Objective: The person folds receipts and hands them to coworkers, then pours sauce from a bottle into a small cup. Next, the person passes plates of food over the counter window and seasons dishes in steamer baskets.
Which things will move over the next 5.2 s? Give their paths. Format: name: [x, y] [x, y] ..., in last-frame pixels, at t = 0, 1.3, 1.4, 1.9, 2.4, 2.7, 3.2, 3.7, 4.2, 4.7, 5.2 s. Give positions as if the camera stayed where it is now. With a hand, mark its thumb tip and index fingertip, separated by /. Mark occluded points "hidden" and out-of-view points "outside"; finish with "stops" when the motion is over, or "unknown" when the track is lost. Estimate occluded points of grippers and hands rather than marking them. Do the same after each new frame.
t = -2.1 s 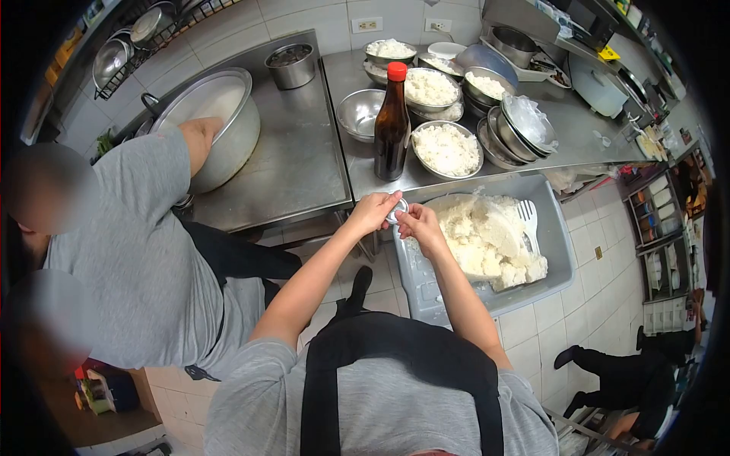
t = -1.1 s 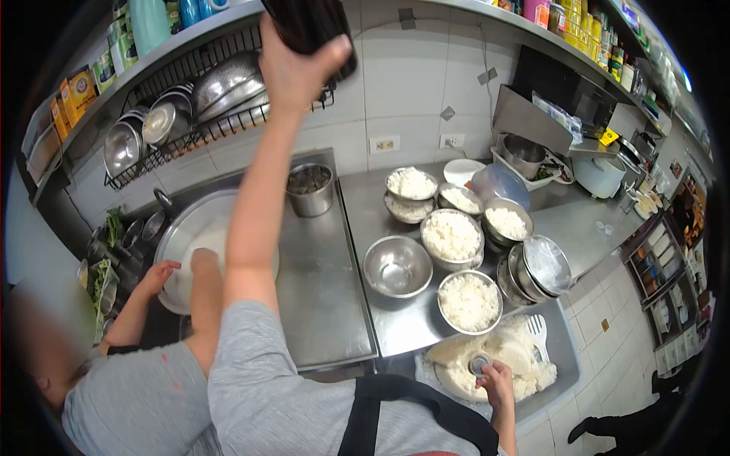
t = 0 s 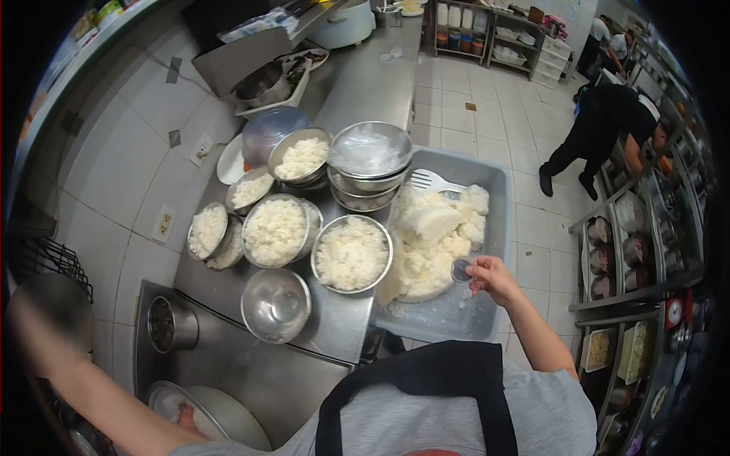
small plastic cup of dark sauce: [461, 270] [559, 145] [555, 131] [515, 86] [478, 52] [481, 40] [480, 26] outside outside outside [390, 1]
small empty clear plastic cup: hidden [394, 54] [394, 54] [394, 54] [394, 54] [397, 43] [402, 27] outside outside [396, 1] [396, 1]
right hand: [471, 264]/[474, 268] [565, 133]/[562, 138] [560, 118]/[558, 124] [519, 78]/[518, 82] [478, 43]/[479, 48] [481, 31]/[481, 35] [479, 20]/[480, 23] outside outside outside outside

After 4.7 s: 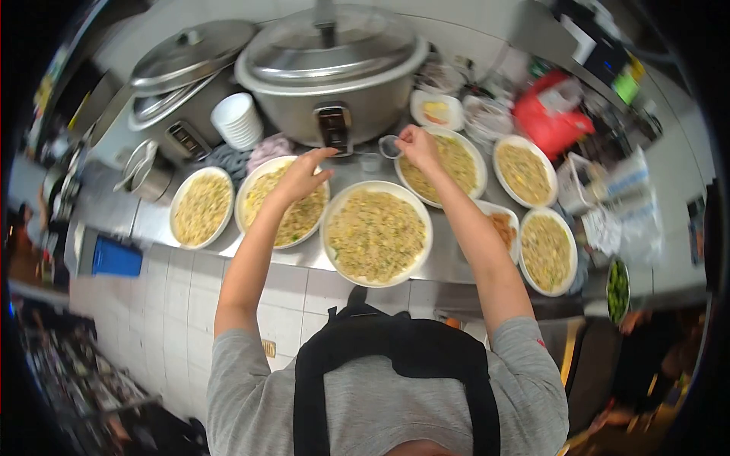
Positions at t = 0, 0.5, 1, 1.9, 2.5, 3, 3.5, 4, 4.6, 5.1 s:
blue-grey cloth: [226, 160] [226, 160] [226, 160] [166, 204] [429, 356] [566, 352] [557, 354] stops
white paper receipt: hidden hidden hidden hidden hidden hidden [602, 14] [692, 277] [650, 402] hidden
white paper receipt: hidden hidden hidden hidden hidden hidden hidden [701, 261] [671, 351] [650, 304]
white paper receipt: hidden hidden hidden hidden hidden hidden hidden [705, 254] [673, 335] [659, 364]
left hand: [329, 168]/[332, 146] [269, 145]/[253, 146] [276, 138]/[270, 130] [165, 221]/[160, 205] [442, 345]/[454, 337] [577, 359]/[584, 345] [599, 12]/[582, 2] [685, 279]/[688, 270] [671, 352]/[676, 344] [650, 302]/[654, 285]
right hand: [397, 141]/[403, 138] [385, 137]/[391, 131] [378, 153]/[382, 141] [301, 258]/[292, 236] [444, 381]/[459, 366] [581, 361]/[595, 358] [576, 354]/[593, 349] unknown

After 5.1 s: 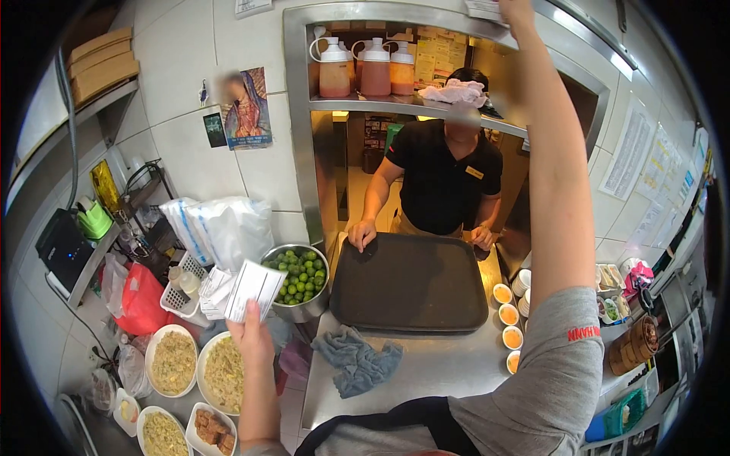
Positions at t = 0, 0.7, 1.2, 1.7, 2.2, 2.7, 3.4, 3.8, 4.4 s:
white paper receipt: [257, 291] [436, 299] outside outside hidden hidden hidden hidden hidden
white paper receipt: [344, 264] [407, 285] [594, 429] outside hidden hidden hidden hidden hidden
left hand: [246, 299]/[234, 281] [433, 306]/[439, 290] [603, 418]/[603, 420] [624, 454]/outside unknown
right hand: [502, 1]/outside [486, 267]/[485, 252] outside/[581, 455] unknown

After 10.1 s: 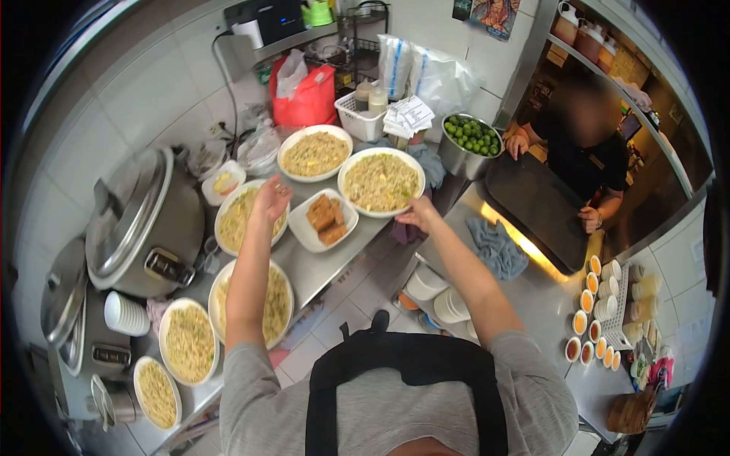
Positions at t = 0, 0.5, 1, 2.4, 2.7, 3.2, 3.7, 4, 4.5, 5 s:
white plate of fried rice: [381, 181] [483, 216] [568, 211] [580, 199] stops
white plate of fried rice: [315, 153] [316, 151] [410, 163] [581, 231] stops
white plate of fried rice: [243, 218] [243, 218] [243, 218] [243, 218] [243, 218] [249, 212] [446, 188] [566, 245] [585, 261] [540, 229]
white plate of fried rice: [253, 303] [253, 303] [253, 303] [253, 303] [250, 304] [261, 321] [336, 246] [486, 202] [533, 171] [537, 160]
left hand: [275, 174]/[282, 176] [290, 170]/[292, 168] [356, 192]/[350, 181] [463, 214]/[463, 215] [282, 329]/[281, 330] [270, 362]/[254, 356] [323, 298]/[307, 277] [463, 218]/[456, 201] [528, 178]/[516, 169] [517, 159]/[507, 169]
right hand: [406, 196]/[403, 197] [521, 234]/[514, 226] [576, 231]/[574, 229] [514, 213]/[506, 209] [310, 266]/[302, 261] [264, 224]/[266, 220] [485, 230]/[472, 217] [574, 293]/[569, 278] [587, 306]/[586, 294] [560, 265]/[552, 257]

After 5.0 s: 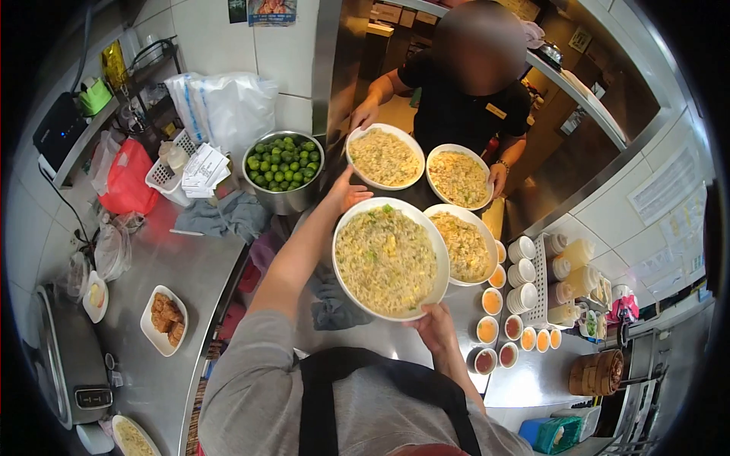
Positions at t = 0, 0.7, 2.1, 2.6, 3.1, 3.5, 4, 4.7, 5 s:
blue-grey cloth: [333, 304] [339, 295] [208, 265] stops
white plate of fried rice: [389, 259] [365, 207] stops
left hand: [352, 164]/[349, 176] [239, 336]/[248, 328] [218, 329]/[241, 317] [393, 423]/[415, 405] [461, 415]/[474, 395] [499, 419]/[499, 410] [489, 400]/[487, 390] [498, 413]/[496, 404] [512, 419]/[512, 413]
right hand: [424, 302]/[415, 289] [364, 271]/[367, 264] [222, 348]/[225, 328] [413, 413]/[419, 379] [432, 454]/[450, 432] [528, 417]/[533, 416] [543, 361]/[544, 363] [544, 389]/[549, 390] [533, 446]/[540, 444]

